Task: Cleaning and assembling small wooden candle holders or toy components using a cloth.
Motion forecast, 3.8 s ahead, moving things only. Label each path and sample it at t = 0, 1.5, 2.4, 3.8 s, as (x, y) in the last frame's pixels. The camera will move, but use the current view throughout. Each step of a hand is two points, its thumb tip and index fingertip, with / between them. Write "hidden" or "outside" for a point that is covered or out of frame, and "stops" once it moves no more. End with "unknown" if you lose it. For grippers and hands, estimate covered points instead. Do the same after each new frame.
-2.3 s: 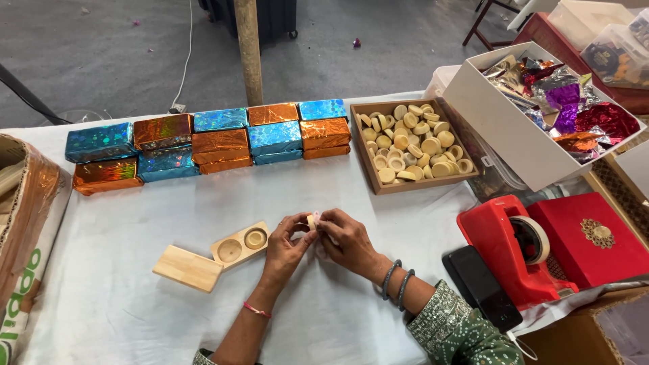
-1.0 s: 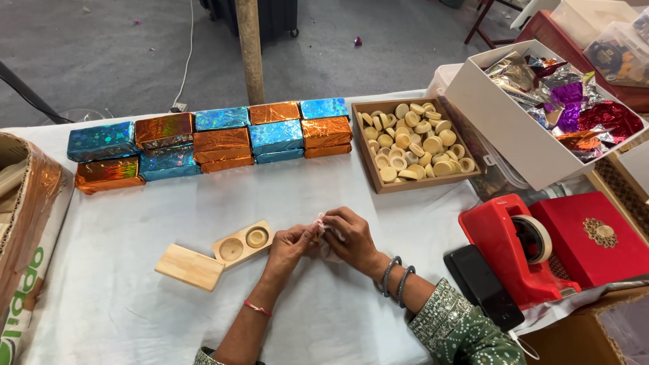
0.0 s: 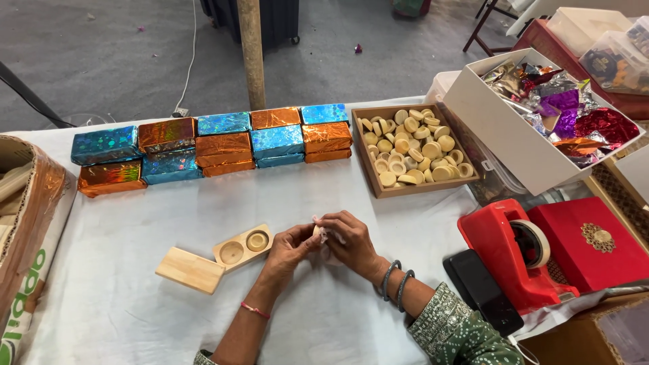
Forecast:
small round wooden cap: (316, 232) (310, 223) (308, 222) hidden
pale pink cloth: (328, 245) (324, 226) (325, 245) (324, 242)
left hand: (317, 235)/(323, 229) (315, 234)/(307, 215) (314, 232)/(304, 212) (238, 254)/(232, 250)

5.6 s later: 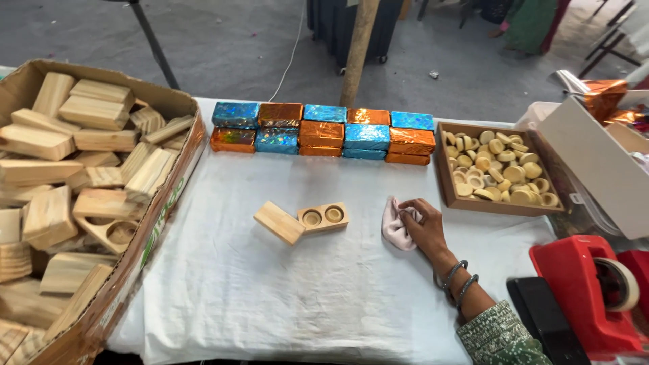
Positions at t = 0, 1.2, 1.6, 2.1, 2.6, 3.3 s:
wooden box with swivel lid: (301, 220) (325, 219) (332, 225) (329, 232) stops
pale pink cloth: (398, 226) (437, 227) (437, 227) (437, 227) (437, 227) (368, 208)
right hand: (402, 212)/(401, 207) (331, 244)/(335, 210) (336, 242)/(342, 194) (340, 245)/(337, 217) (343, 246)/(342, 213) (360, 222)/(366, 207)

